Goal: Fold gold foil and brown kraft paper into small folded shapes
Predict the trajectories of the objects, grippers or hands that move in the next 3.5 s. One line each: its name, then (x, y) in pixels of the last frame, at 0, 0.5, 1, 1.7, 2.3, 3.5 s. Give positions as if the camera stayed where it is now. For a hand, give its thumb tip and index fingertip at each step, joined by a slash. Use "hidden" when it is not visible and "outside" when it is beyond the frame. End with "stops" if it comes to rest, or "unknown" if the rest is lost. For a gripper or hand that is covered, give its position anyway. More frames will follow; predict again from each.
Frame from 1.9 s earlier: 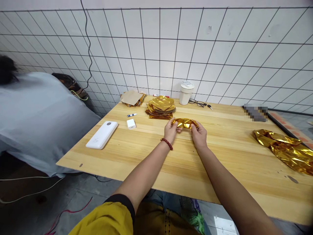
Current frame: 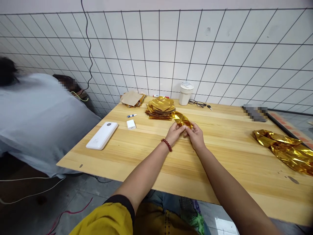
folded gold foil paper: (182, 119) (187, 126) (187, 126) (184, 124) (179, 123) (187, 120)
left hand: (187, 126)/(183, 121) (184, 126)/(184, 122) (183, 122)/(184, 120) (177, 118)/(177, 119) (184, 123)/(182, 124) (189, 129)/(185, 130)
right hand: (186, 126)/(185, 122) (194, 121)/(192, 123) (196, 121)/(191, 123) (193, 123)/(191, 124) (187, 125)/(187, 125) (193, 123)/(191, 123)

